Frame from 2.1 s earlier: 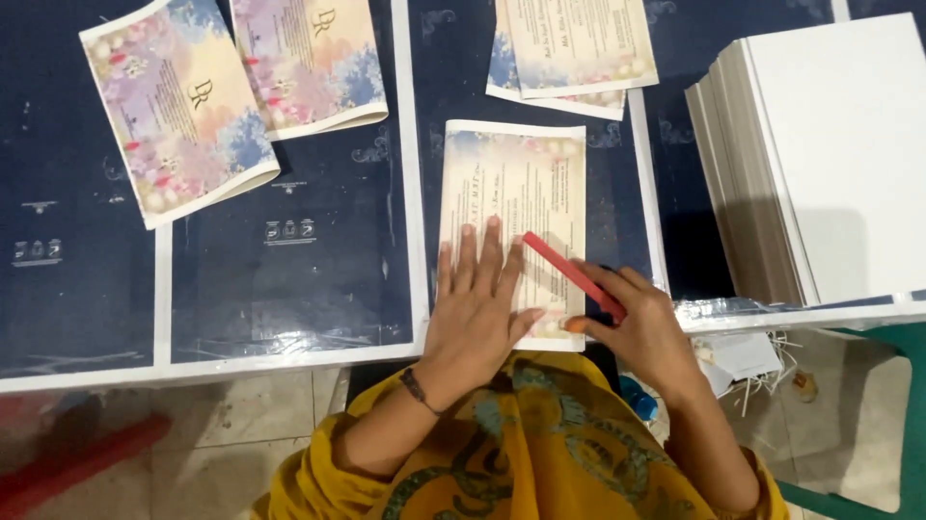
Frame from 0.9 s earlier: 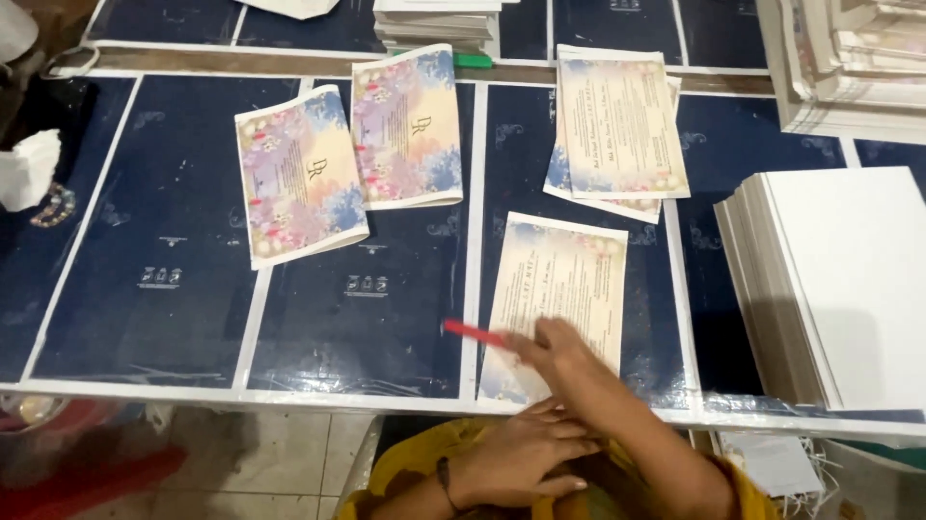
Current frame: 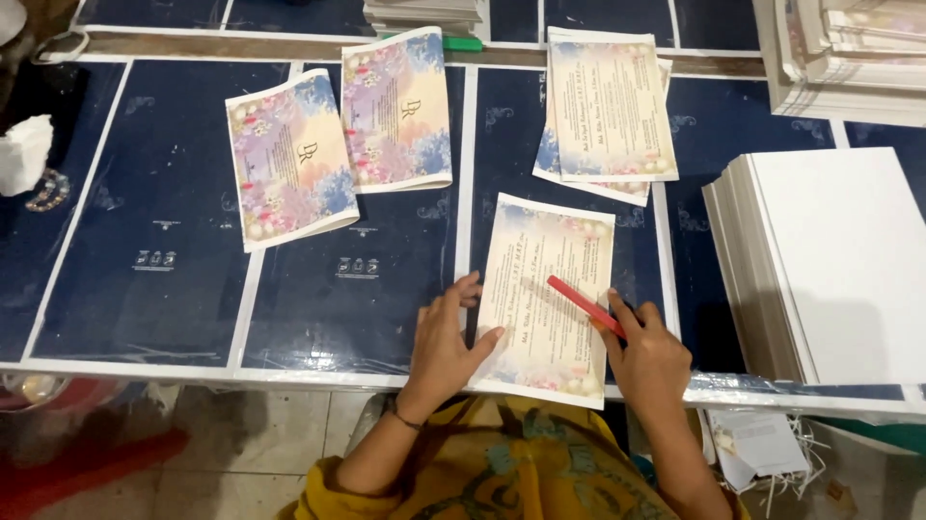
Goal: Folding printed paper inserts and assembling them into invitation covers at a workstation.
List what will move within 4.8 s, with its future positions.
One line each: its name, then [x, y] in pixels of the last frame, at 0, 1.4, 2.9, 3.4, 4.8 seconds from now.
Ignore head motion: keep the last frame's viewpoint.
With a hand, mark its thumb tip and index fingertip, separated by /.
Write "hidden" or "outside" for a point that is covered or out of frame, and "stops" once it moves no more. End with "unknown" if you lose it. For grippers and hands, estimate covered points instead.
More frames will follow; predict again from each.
red folding stick: [586, 306] [710, 275] [818, 104] [660, 116] [732, 249]
folded floral invitation sheet: [544, 300] [531, 304] [526, 305] [525, 305] [526, 297]
folded floral invitation sheet: hidden [668, 151] [671, 109] [710, 0] [662, 136]
left hand: [499, 335]/[480, 281] [475, 325]/[479, 300] [464, 312]/[474, 298] [511, 90]/[506, 108] [464, 284]/[435, 260]
right hand: [600, 331]/[608, 299] [703, 304]/[712, 288] [768, 108]/[796, 114] [683, 126]/[679, 116] [716, 281]/[729, 244]

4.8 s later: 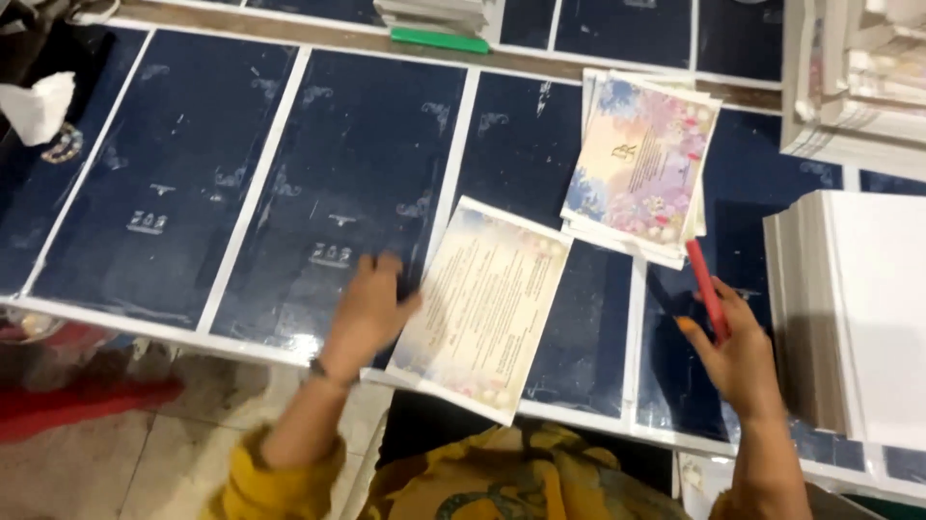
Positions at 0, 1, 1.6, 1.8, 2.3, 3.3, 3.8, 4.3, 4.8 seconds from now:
red folding stick: [708, 290] [659, 315] [704, 206] [710, 170] [761, 209] [588, 355] [666, 322] stops
folded floral invitation sheet: [480, 309] [589, 136] [668, 144] [645, 143] hidden hidden hidden hidden hidden
stack of printed invitation sheets: [634, 181] [634, 181] [645, 166] [637, 165] [678, 150] [494, 303] [328, 311] [316, 318] [316, 318]
folded floral invitation sheet: hidden hidden hidden hidden hidden hidden hidden [157, 184] [239, 225]
left hand: [426, 286]/[404, 258] [507, 158]/[477, 160] [607, 176]/[573, 155] [616, 180]/[563, 148] [604, 168]/[589, 166] [420, 304]/[413, 297] [270, 300]/[255, 298] [281, 307]/[291, 319] [309, 235]/[302, 215]
right hand: [685, 320]/[706, 284] [667, 338]/[693, 311] [695, 233]/[732, 211] [677, 214]/[711, 196] [700, 210]/[740, 203] [573, 375]/[593, 337] [661, 342]/[691, 334] [666, 346]/[693, 336] [670, 343]/[696, 333]

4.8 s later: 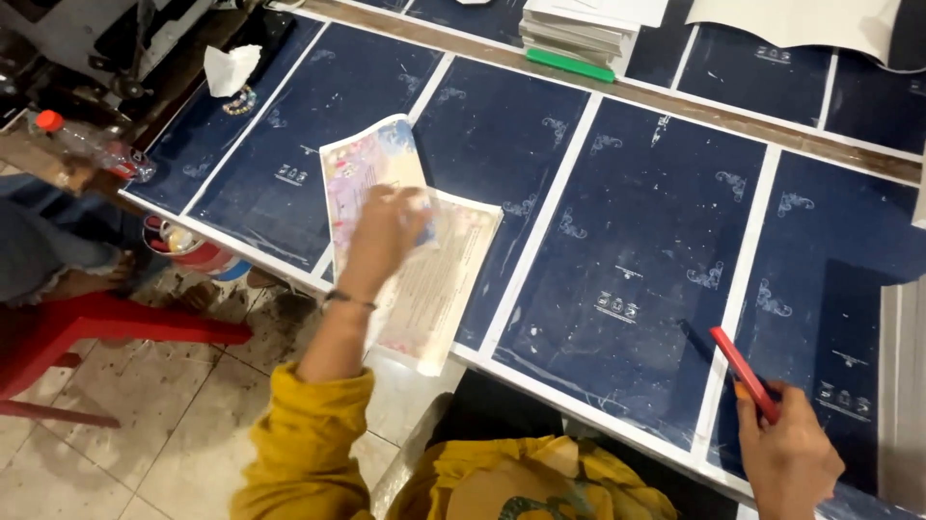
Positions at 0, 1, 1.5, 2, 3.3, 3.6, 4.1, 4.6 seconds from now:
red folding stick: [745, 374] [758, 416] [788, 447] [761, 435] [742, 436] [739, 435] [736, 433] [746, 431]
folded floral invitation sheet: [373, 188] [671, 288] [667, 354] [674, 320] [669, 356] [666, 351] [656, 356] [658, 353]
left hand: [421, 211]/[417, 194] [586, 302]/[577, 296] [642, 305]/[634, 265] [655, 294]/[619, 238] [704, 462]/[684, 433] [697, 458]/[687, 432] [692, 453]/[683, 428] [679, 493]/[682, 443]
right hand: [741, 391]/[772, 387] [726, 404]/[713, 392] [738, 434]/[735, 396] [713, 424]/[712, 419] [705, 420]/[700, 416] [698, 417]/[698, 411] [693, 418]/[697, 412] [712, 413]/[706, 410]

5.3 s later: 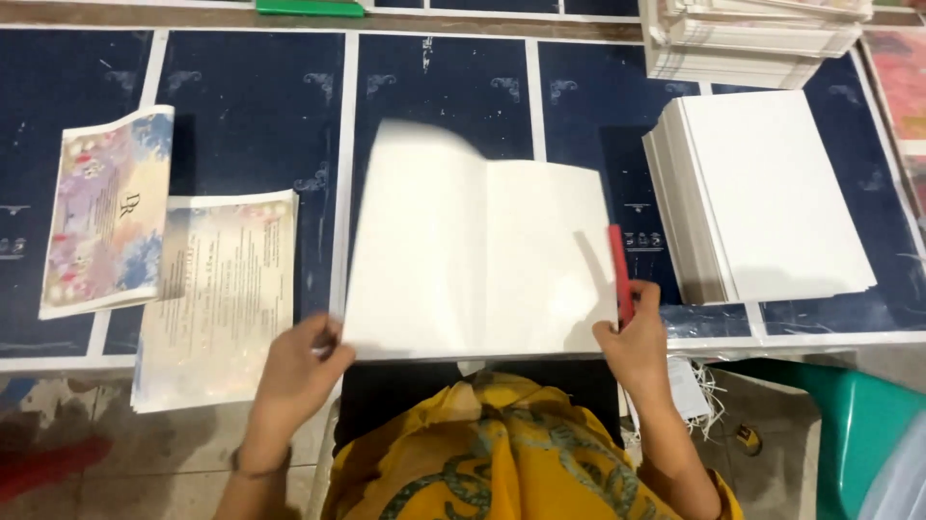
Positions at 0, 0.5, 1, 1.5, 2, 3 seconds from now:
red folding stick: [621, 277] [873, 176] [767, 224] [644, 279] [629, 279] [600, 263]
folded floral invitation sheet: [480, 253] [473, 268] [466, 264] [454, 264] [461, 262] [470, 262]
white cardboard insert: [774, 192] [770, 191] [672, 216] [539, 251] [536, 251] [535, 260]
left hand: [353, 344]/[345, 344] [352, 343]/[338, 351] [434, 321]/[437, 297] [481, 338]/[477, 315] [475, 335]/[475, 313] [435, 409]/[442, 409]
right hand: [605, 327]/[623, 292] [794, 207]/[872, 214] unknown

